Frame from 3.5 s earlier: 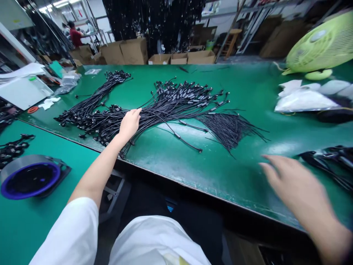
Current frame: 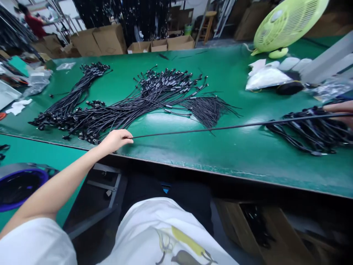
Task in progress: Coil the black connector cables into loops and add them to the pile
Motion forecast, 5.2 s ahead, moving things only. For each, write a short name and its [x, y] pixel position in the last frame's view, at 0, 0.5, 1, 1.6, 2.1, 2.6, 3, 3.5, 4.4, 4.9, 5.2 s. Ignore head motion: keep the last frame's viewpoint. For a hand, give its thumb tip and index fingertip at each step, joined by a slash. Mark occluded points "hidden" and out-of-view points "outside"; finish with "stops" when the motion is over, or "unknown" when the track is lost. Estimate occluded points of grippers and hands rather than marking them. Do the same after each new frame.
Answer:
black connector cable: [229, 127] [182, 117] [165, 139] [153, 123] [173, 156] [170, 144] [176, 147] [177, 152] [181, 174] [178, 145] [176, 138]
left hand: [134, 142]/[131, 142] [150, 139]/[150, 143] [140, 144]/[148, 151] [120, 129]/[130, 124] [172, 165]/[175, 169] [162, 147]/[169, 159] [174, 153]/[179, 154] [182, 162]/[181, 164] [179, 174]/[175, 179] [177, 151]/[175, 157] [177, 142]/[174, 149]

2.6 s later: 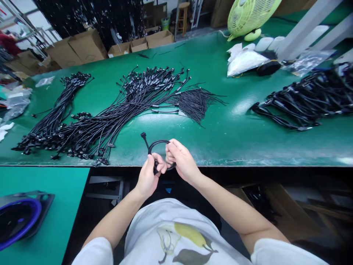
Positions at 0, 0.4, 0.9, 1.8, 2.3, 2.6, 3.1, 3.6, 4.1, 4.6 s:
black connector cable: [158, 147] [164, 149] [167, 154] [176, 175] [169, 145] [165, 139] [168, 143] [164, 161] [168, 165] [157, 144]
black twist tie: hidden hidden hidden hidden hidden [212, 95] [162, 145] hidden hidden hidden
left hand: [150, 152]/[160, 163] [163, 156]/[170, 155] [173, 164]/[173, 166] [173, 176]/[170, 181] [168, 152]/[168, 158] [166, 143]/[165, 151] [167, 146]/[172, 147] [169, 157]/[166, 163] [171, 168]/[168, 172] [156, 158]/[162, 147]
right hand: [170, 142]/[170, 151] [174, 141]/[170, 150] [185, 147]/[175, 141] [177, 180]/[182, 184] [202, 110]/[196, 115] [215, 98]/[212, 99] [171, 152]/[169, 154] [169, 164]/[167, 160] [173, 170]/[177, 170] [160, 155]/[163, 160]

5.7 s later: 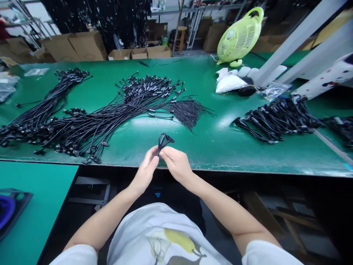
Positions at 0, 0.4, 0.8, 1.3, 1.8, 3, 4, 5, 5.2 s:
black connector cable: [161, 146] [158, 149] [167, 152] [171, 146] [176, 143] hidden hidden hidden hidden
black connector cable: hidden hidden hidden hidden hidden hidden [187, 97] [167, 122] [181, 141]
left hand: [159, 158]/[160, 149] [161, 157]/[162, 148] [168, 153]/[172, 157] [172, 152]/[172, 154] [175, 149]/[172, 161] unknown
right hand: [161, 152]/[163, 160] [170, 149]/[170, 156] [176, 142]/[180, 148] [179, 147]/[176, 140] [179, 144]/[172, 144] [206, 124]/[203, 122] [219, 100]/[220, 106] [212, 156]/[211, 155] [187, 163]/[191, 165]

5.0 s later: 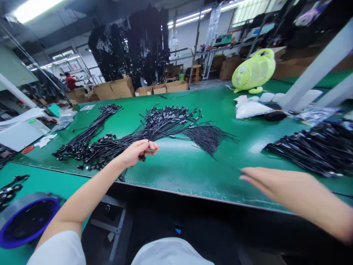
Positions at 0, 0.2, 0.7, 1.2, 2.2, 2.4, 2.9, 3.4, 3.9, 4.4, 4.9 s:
black connector cable: [185, 147] [198, 165] [179, 155] [197, 176] [187, 178] [191, 187] [190, 192] [196, 187] [189, 186] [196, 211] [184, 174]
left hand: [150, 142]/[153, 150] [189, 171]/[193, 179] [157, 159]/[163, 164] [197, 186]/[199, 194] [187, 177]/[190, 192] [190, 184]/[192, 196] [198, 217]/[201, 196] [203, 198]/[198, 205] [192, 187]/[191, 197] [194, 213]/[192, 221] [183, 178]/[182, 186]
right hand: [235, 184]/[235, 184] [207, 188]/[212, 191] [243, 160]/[236, 160] [200, 192]/[203, 202] [189, 171]/[179, 171] [187, 180]/[174, 180] [179, 186]/[175, 185] [189, 180]/[186, 186] [193, 185]/[191, 177] [197, 217]/[205, 217] [209, 154]/[206, 156]

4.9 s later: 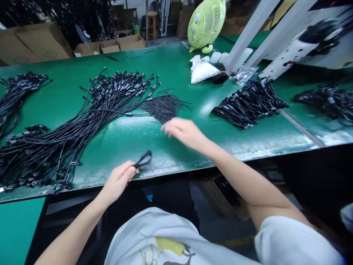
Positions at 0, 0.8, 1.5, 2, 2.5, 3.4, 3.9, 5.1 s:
black connector cable: [141, 161] [136, 159] [150, 158] [148, 174] [143, 183] [131, 178] [143, 165] [249, 107]
black twist tie: hidden [178, 113] [146, 163] hidden hidden hidden hidden hidden
left hand: [139, 168]/[140, 175] [136, 162]/[139, 167] [145, 166]/[151, 159] [147, 177]/[146, 181] [143, 184]/[145, 185] [124, 159]/[139, 169] [149, 180]/[147, 158] [137, 171]/[145, 167]
right hand: [165, 132]/[163, 134] [179, 112]/[178, 114] [149, 172]/[149, 173] [150, 182]/[151, 178] [150, 182]/[155, 180] [138, 174]/[143, 179] [146, 163]/[149, 171] [242, 104]/[244, 112]

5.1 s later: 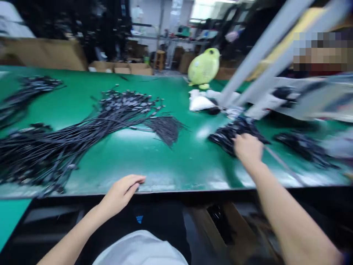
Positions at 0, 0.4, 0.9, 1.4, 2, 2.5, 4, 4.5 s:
black connector cable: hidden hidden [100, 103] [35, 84] [118, 103] [132, 143] [138, 182] [137, 200]
left hand: [136, 183]/[143, 180] [77, 120]/[79, 115] [57, 109]/[62, 111] outside outside [103, 149]/[115, 148] [128, 178]/[134, 192] [146, 211]/[141, 222]
right hand: [232, 135]/[234, 141] [160, 138]/[159, 139] [127, 108]/[127, 108] [82, 102]/[85, 110] [152, 115]/[152, 120] unknown

